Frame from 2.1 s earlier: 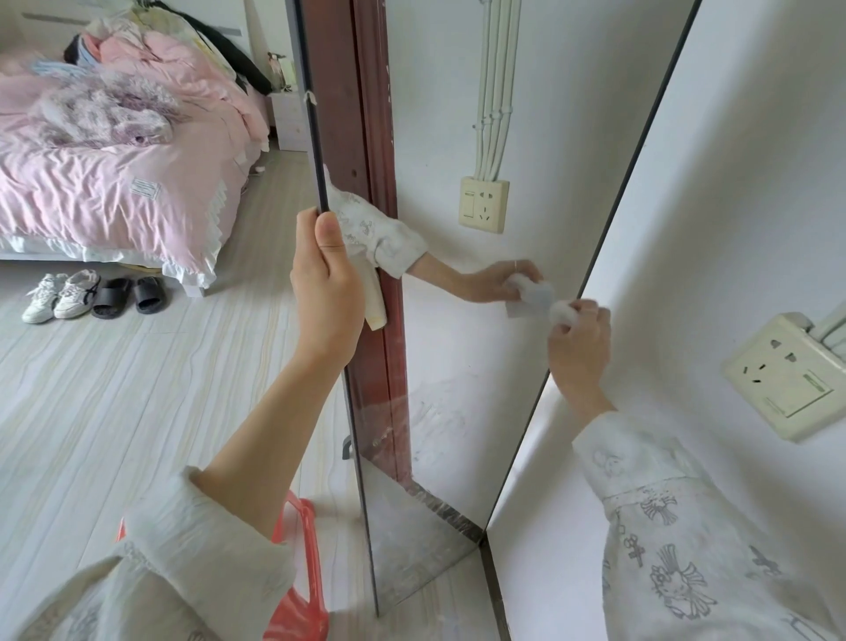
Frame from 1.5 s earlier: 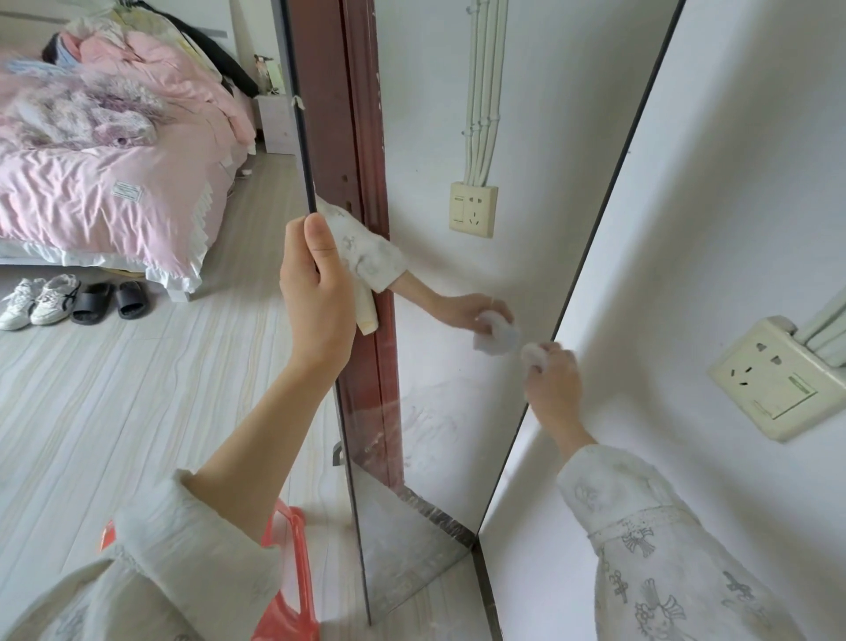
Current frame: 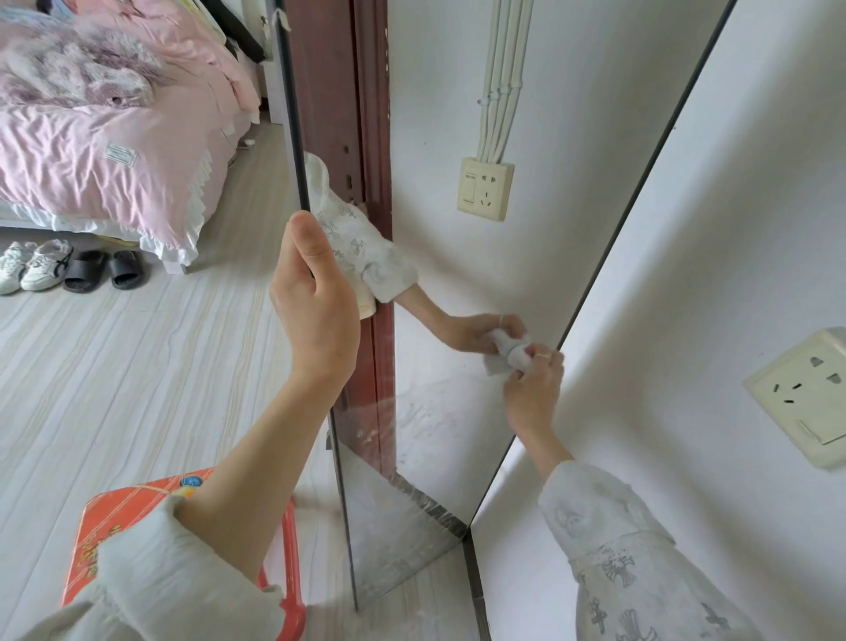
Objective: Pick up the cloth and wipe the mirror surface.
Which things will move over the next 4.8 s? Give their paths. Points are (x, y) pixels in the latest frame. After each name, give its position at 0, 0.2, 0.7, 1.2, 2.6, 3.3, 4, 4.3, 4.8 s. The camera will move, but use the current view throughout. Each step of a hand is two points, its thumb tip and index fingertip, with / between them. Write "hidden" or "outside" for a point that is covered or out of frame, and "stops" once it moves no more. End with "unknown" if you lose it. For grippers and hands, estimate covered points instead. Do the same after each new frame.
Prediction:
white cloth: (521, 358) (497, 402) (528, 323) (456, 324) (487, 206) (391, 387) (424, 319) (434, 302) (514, 270)
left hand: (298, 215)/(323, 269) (300, 217)/(325, 271) (302, 215)/(336, 274) (325, 254)/(324, 290) (314, 186)/(331, 191) (310, 193)/(325, 207) (310, 194)/(325, 210) (308, 197)/(324, 217) (308, 196)/(323, 218)
right hand: (527, 378)/(527, 354) (508, 405)/(497, 390) (526, 322)/(540, 292) (476, 314)/(488, 308) (505, 223)/(526, 214) (405, 406)/(398, 378) (436, 309)/(437, 301) (445, 297)/(446, 292) (527, 277)/(516, 259)

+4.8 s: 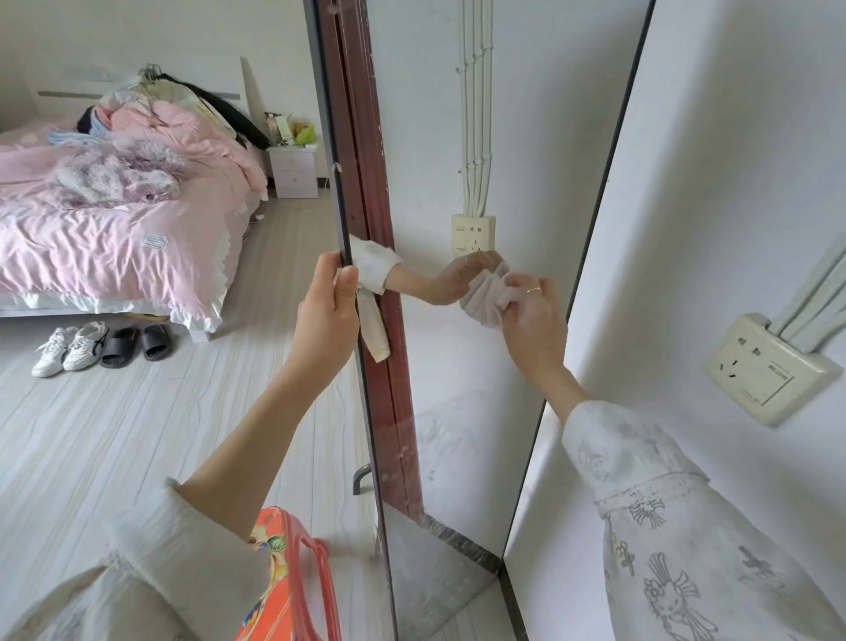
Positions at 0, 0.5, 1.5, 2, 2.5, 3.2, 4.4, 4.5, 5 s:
white cloth: (501, 299) (496, 347) (513, 450) (521, 404) (489, 424) (511, 418) (553, 397) (561, 374) (529, 453)
left hand: (348, 262)/(358, 275) (356, 312)/(368, 331) (363, 367)/(369, 367) (359, 364)/(373, 386) (358, 366)/(373, 387) (355, 369)/(370, 384) (361, 372)/(375, 389) (355, 370)/(371, 388) (363, 376)/(370, 388)
right hand: (511, 302)/(502, 290) (504, 349)/(511, 335) (534, 452)/(512, 426) (524, 400)/(536, 393) (485, 423)/(489, 415) (509, 415)/(505, 417) (560, 394)/(561, 393) (570, 375)/(572, 372) (530, 444)/(538, 438)

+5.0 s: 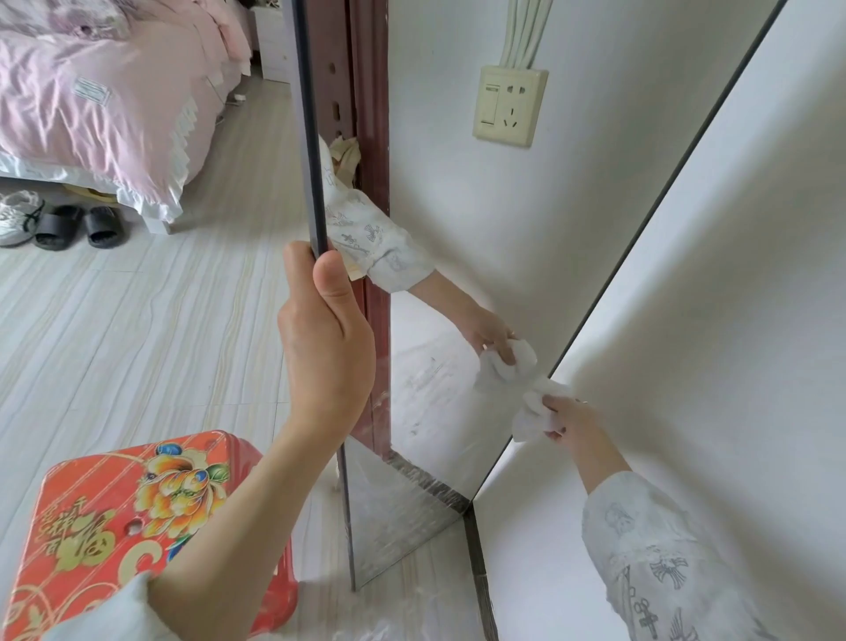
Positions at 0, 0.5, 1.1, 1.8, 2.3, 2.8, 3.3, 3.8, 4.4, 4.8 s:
white cloth: (539, 410) (516, 313) (494, 363) (428, 370) (343, 440) (395, 311) (412, 414) (523, 286) (385, 331) (400, 328)
left hand: (325, 256)/(339, 288) (323, 251)/(347, 283) (329, 252)/(348, 287) (332, 258)/(343, 299) (320, 245)/(313, 302) (323, 255)/(326, 308) (335, 283)/(339, 328) (329, 284)/(337, 313) (324, 276)/(342, 280) (326, 277)/(345, 278)
right hand: (543, 398)/(554, 392) (533, 335)/(531, 304) (502, 377)/(500, 355) (431, 362)/(426, 352) (362, 455)/(352, 434) (409, 321)/(407, 294) (428, 429)/(428, 406) (501, 275)/(536, 282) (379, 348)/(370, 308) (394, 333)/(385, 304)

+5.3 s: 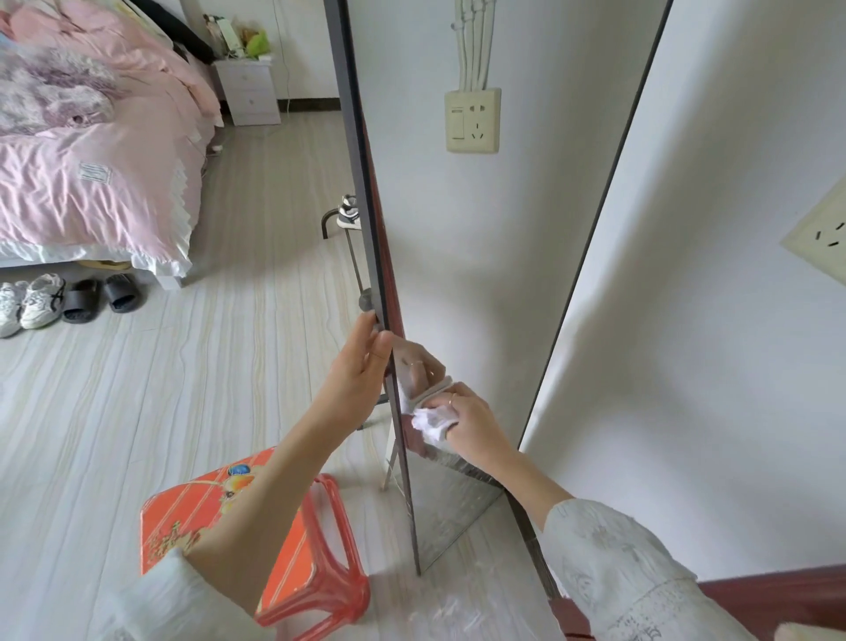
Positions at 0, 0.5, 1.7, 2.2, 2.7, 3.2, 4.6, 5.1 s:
white cloth: (434, 422) (408, 391) (519, 406) (496, 490) (469, 538) (483, 493) (490, 408) (473, 361)
left hand: (388, 329)/(401, 332) (377, 347)/(409, 351) (405, 397)/(409, 407) (421, 476)/(416, 448) (453, 541)/(456, 528) (448, 511)/(455, 511) (385, 390)/(389, 390) (388, 392)/(397, 408)
right hand: (429, 428)/(420, 407) (397, 385)/(390, 366) (509, 401)/(518, 391) (484, 490)/(489, 484) (476, 544)/(472, 524) (481, 497)/(480, 486) (488, 399)/(484, 416) (461, 363)/(456, 355)

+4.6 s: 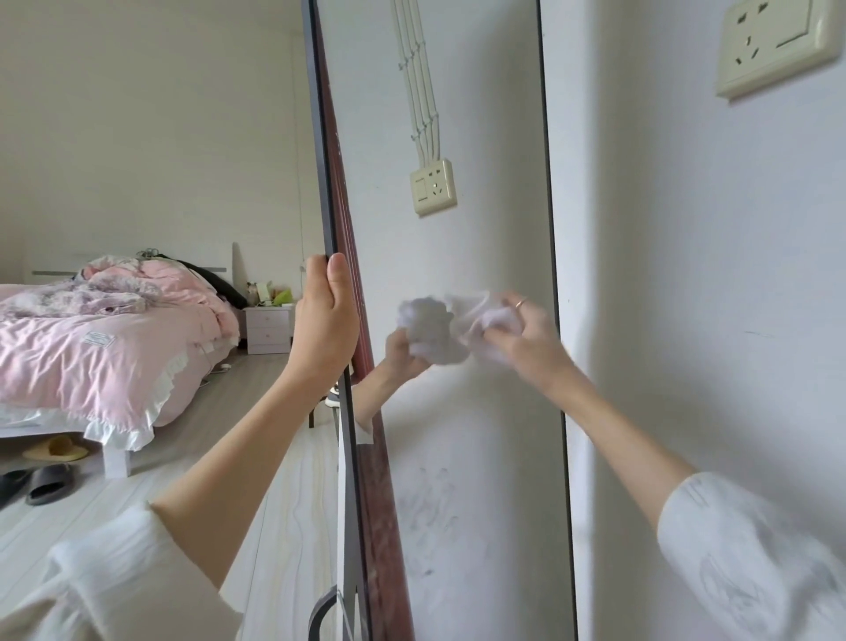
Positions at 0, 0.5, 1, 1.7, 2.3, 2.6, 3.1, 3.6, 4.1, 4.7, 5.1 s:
white cloth: (484, 325) (452, 274) (454, 317) (433, 265) (429, 362) (382, 345) (423, 375) (401, 440) (387, 370) (534, 290) (480, 314)
left hand: (332, 253)/(341, 279) (336, 253)/(348, 285) (334, 253)/(346, 286) (334, 255)/(346, 285) (338, 257)/(353, 278) (342, 259)/(359, 260) (333, 265)/(340, 263) (350, 290)/(336, 291) (340, 265)/(359, 264) (474, 313)/(488, 315) (437, 316)/(448, 313)
right hand: (481, 328)/(475, 320) (438, 284)/(430, 262) (445, 320)/(439, 293) (420, 267)/(421, 255) (423, 370)/(418, 355) (375, 355)/(360, 322) (419, 392)/(409, 358) (406, 439)/(398, 429) (376, 380)/(364, 349) (521, 293)/(515, 288) (485, 328)/(473, 310)

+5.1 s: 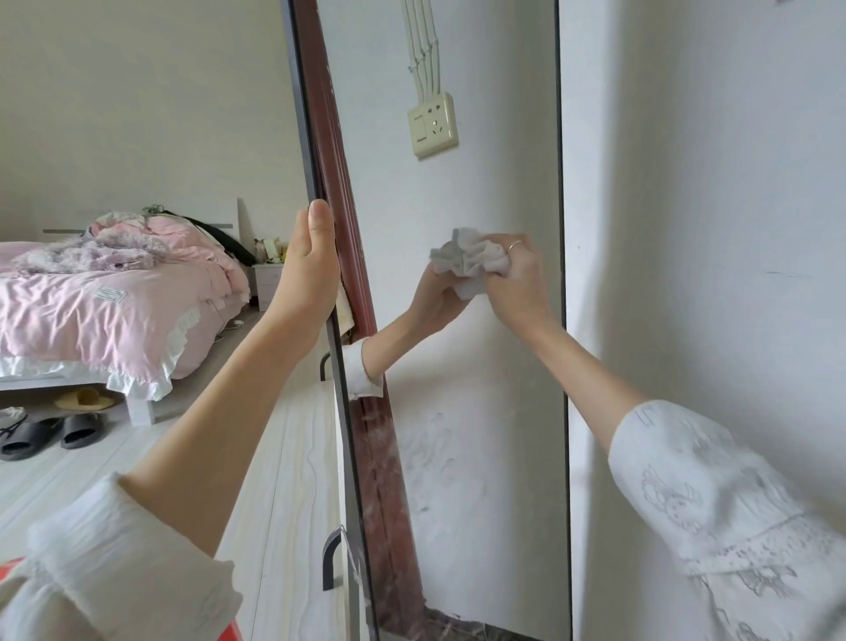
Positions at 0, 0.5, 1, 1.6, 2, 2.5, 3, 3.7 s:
white cloth: (481, 258) (467, 375) (414, 325) (422, 234) (403, 409) (430, 346) (477, 280) (505, 319)
left hand: (435, 260)/(447, 257) (326, 208)/(349, 240) (320, 212)/(326, 211) (323, 209)/(357, 224) (315, 207)/(325, 200) (318, 205)/(345, 233) (321, 203)/(340, 224) (319, 205)/(348, 233)
right hand: (486, 272)/(474, 253) (472, 382)/(458, 385) (411, 324)/(396, 308) (417, 246)/(412, 227) (429, 412)/(396, 408) (431, 348)/(411, 335) (481, 278)/(462, 270) (530, 327)/(502, 327)

